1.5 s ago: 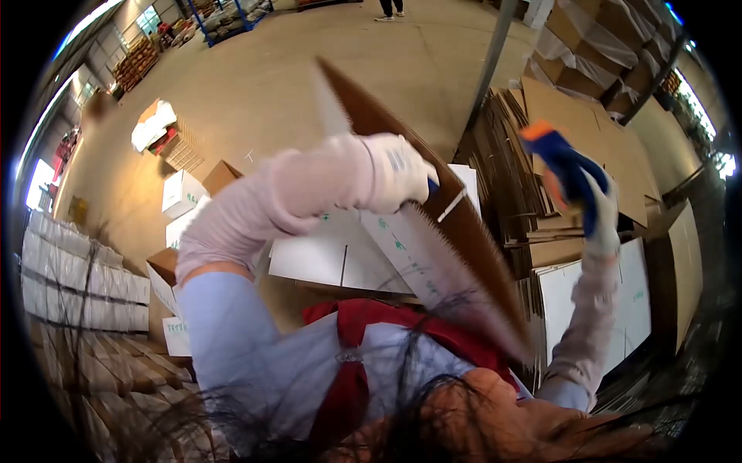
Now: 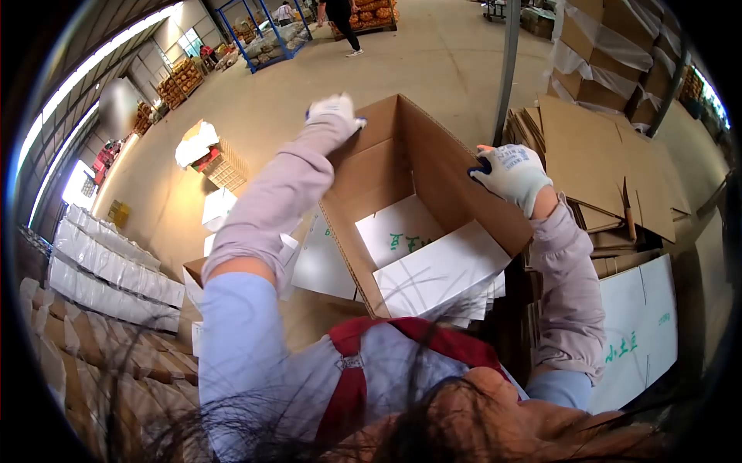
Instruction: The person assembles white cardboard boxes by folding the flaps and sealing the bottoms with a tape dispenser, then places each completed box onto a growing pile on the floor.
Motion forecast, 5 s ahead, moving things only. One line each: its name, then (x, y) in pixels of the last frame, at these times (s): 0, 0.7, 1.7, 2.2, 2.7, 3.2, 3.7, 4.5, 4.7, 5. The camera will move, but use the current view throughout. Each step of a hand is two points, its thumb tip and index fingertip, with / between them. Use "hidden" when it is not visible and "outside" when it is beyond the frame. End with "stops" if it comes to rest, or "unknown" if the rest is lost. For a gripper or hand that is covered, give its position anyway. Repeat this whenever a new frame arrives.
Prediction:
blue and orange tape dispenser: (487, 156) (436, 183) (385, 180) (405, 205) (489, 325) (310, 255) (434, 321) (461, 145) (484, 159) (517, 179)
white cardboard box: (417, 208) (409, 225) (388, 222) (426, 238) (422, 234) (201, 213) (244, 214) hidden hidden hidden
white cardboard box: (325, 260) (325, 260) (325, 260) (325, 260) (325, 260) (325, 260) (400, 235) (412, 217) (418, 210) (421, 202)
left hand: (373, 128)/(364, 114) (399, 140)/(384, 142) (365, 138)/(365, 136) (398, 141)/(389, 142) (385, 142)/(372, 147) (161, 136)/(152, 133) (416, 211)/(416, 192) (393, 213)/(405, 201) (423, 246)/(438, 226) (337, 214)/(366, 197)
right hand: (475, 170)/(489, 171) (447, 208)/(439, 189) (405, 189)/(402, 179) (432, 231)/(424, 217) (500, 325)/(496, 314) (335, 257)/(321, 252) (435, 348)/(434, 331) (453, 155)/(467, 154) (421, 146)/(440, 145) (507, 194)/(516, 188)

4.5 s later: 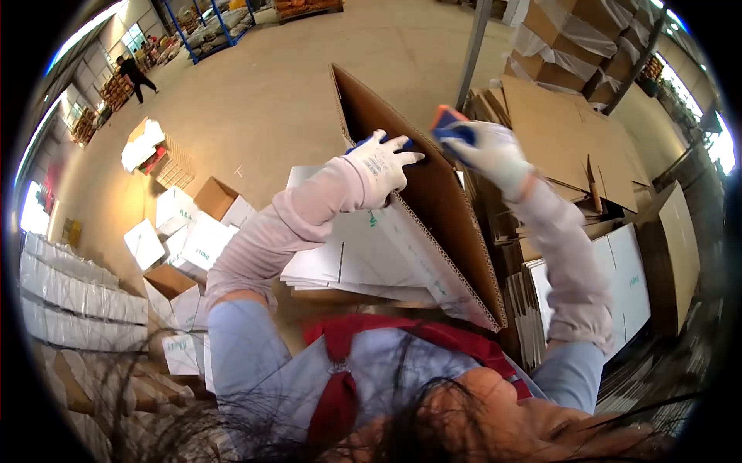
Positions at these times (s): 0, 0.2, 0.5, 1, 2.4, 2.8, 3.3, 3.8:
blue and orange tape dispenser: (452, 131) (475, 144) (505, 164) (503, 152) (402, 180) (396, 174) (395, 167) (490, 326)
white cardboard box: (417, 208) (422, 200) (418, 193) (413, 193) (382, 197) (369, 188) (397, 206) (426, 220)
left hand: (383, 203)/(393, 190) (421, 236)/(435, 214) (329, 211)/(354, 188) (419, 241)/(397, 225) (377, 134)/(382, 153) (379, 151)/(381, 151) (357, 124)/(349, 126) (393, 125)/(377, 126)
right hand: (447, 141)/(456, 139) (405, 131)/(421, 128) (497, 179)/(503, 172) (488, 183)/(496, 175) (429, 206)/(417, 199) (424, 196)/(413, 188) (412, 182)/(401, 170) (509, 352)/(505, 342)

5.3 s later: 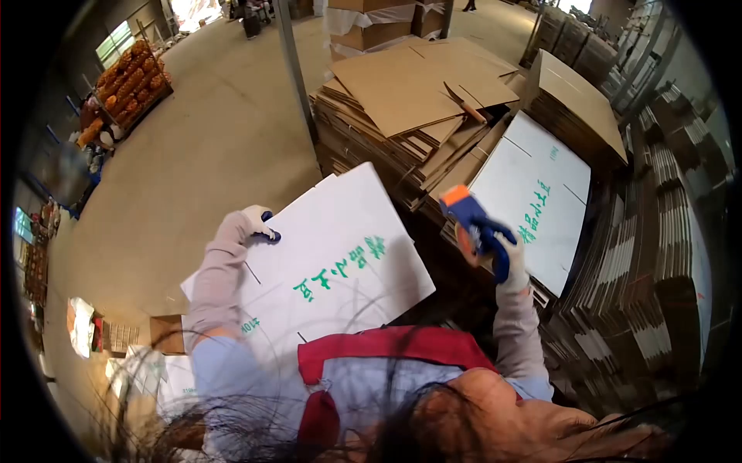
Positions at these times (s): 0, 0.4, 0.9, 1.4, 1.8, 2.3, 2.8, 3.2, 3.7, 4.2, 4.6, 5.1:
blue and orange tape dispenser: (468, 222) (349, 151) (356, 158) (361, 165) (361, 160) (348, 209) (279, 243) (279, 243) (262, 243) (455, 280) (415, 290) (240, 341)
white cardboard box: (319, 266) (318, 244) (298, 229) (324, 252) (302, 250) (285, 268) (298, 264) (268, 276) (303, 264) (327, 258) (298, 260) (118, 429)
left hand: (277, 241)/(272, 225) (263, 253)/(268, 242) (257, 296)/(252, 272) (369, 266)/(357, 268) (237, 203)/(215, 188) (196, 207)/(178, 200) (224, 196)/(215, 201) (241, 228)/(257, 242) (219, 236)/(212, 237) (236, 199)/(226, 209) (200, 229)/(198, 248) (103, 335)/(91, 336)
right hand: (492, 231)/(481, 219) (342, 149)/(343, 149) (341, 167)/(344, 156) (364, 180)/(363, 173) (361, 182)/(368, 175) (367, 253)/(351, 244) (315, 252)/(300, 245) (315, 254)/(302, 248) (283, 237)/(270, 231) (486, 288)/(470, 281) (410, 276)/(398, 278) (257, 330)/(248, 335)

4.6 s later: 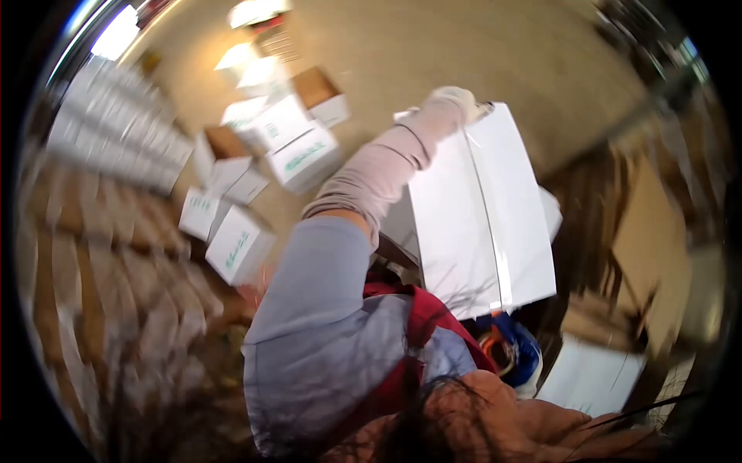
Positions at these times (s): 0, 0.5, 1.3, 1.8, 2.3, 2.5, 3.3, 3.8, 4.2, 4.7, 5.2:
blue and orange tape dispenser: (506, 345) (395, 190) (558, 364) (607, 215) (618, 208) (599, 242) (602, 223) (556, 223) (508, 202) (511, 202) (509, 179)
white cardboard box: (481, 208) (195, 69) (229, 97) stops
white cardboard box: (411, 199) (411, 199) (484, 221) (535, 250) (552, 236) (532, 252) (533, 244) (490, 221) (485, 221) (482, 203) (480, 218)
left hand: (478, 98)/(451, 99) (300, 26)/(287, 13) (495, 180)/(500, 167) (499, 209)/(511, 205) (456, 189)/(475, 169) (478, 242)/(500, 226) (512, 132)/(512, 104) (500, 113)/(493, 93) (511, 115)/(495, 110) (500, 157)/(498, 177) (453, 121)/(440, 115)
right hand: (517, 336)/(511, 324) (420, 208)/(405, 197) (559, 384)/(564, 371) (610, 213)/(604, 213) (603, 215)/(604, 217) (584, 258)/(587, 257) (586, 233)/(587, 233) (529, 256)/(530, 237) (531, 243)/(522, 221) (529, 245)/(515, 224) (525, 199)/(518, 178)

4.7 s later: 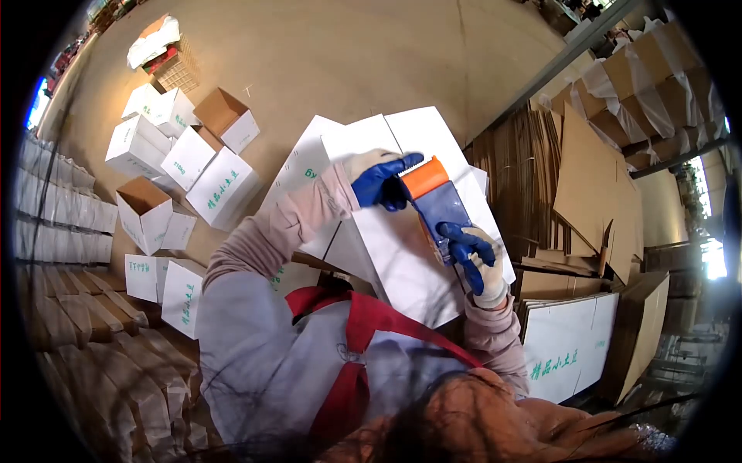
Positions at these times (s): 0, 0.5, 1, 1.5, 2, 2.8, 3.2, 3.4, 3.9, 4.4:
blue and orange tape dispenser: (437, 208) (430, 185) (491, 366) (395, 276) (395, 285) (612, 276) (568, 199) (541, 165) (539, 204) (542, 198)
white cardboard box: (406, 214) (409, 214) (415, 226) (294, 165) (181, 246) stops
white cardboard box: (313, 191) (313, 191) (313, 191) (313, 191) (379, 206) (459, 250) (462, 228) (466, 220) (459, 226) (464, 222)
left hand: (416, 161)/(417, 181) (360, 123)/(345, 119) (426, 115)/(404, 108) (209, 76)/(191, 78) (378, 158)/(378, 133) (424, 225)/(440, 208) (437, 234)/(453, 222) (388, 232)/(404, 208) (482, 300)/(469, 280) (441, 137)/(439, 112)
right hand: (467, 251)/(447, 228) (452, 203)/(440, 180) (498, 389)/(496, 375) (411, 278)/(396, 269) (404, 302)/(396, 289) (613, 300)/(611, 278) (456, 135)/(472, 139) (526, 179)/(530, 167) (525, 227)/(529, 215) (524, 219)/(531, 205)

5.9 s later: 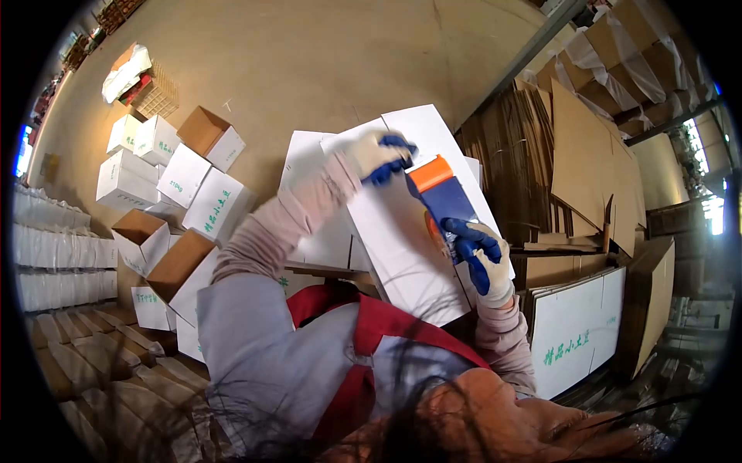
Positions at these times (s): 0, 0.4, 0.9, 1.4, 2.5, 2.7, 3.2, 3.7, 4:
blue and orange tape dispenser: (443, 205) (439, 210) (436, 208) (435, 192) (359, 289) (386, 284) (481, 300) (546, 307) (539, 294)
white cardboard box: (406, 214) (406, 214) (406, 214) (414, 215) (237, 203) (177, 220) (177, 220) (177, 220) hidden
left hand: (403, 143)/(407, 146) (432, 171)/(419, 189) (409, 172)/(412, 170) (351, 137)/(342, 133) (175, 95)/(163, 82) (349, 323)/(390, 313) (602, 460)/(626, 399) outside (407, 272)/(427, 236)
right hand: (473, 248)/(455, 228) (465, 259)/(451, 241) (465, 263)/(450, 241) (458, 210)/(444, 189) (394, 291)/(375, 282) (376, 272)/(357, 263) (502, 306)/(502, 290) (553, 331)/(550, 313) (546, 313)/(542, 298)

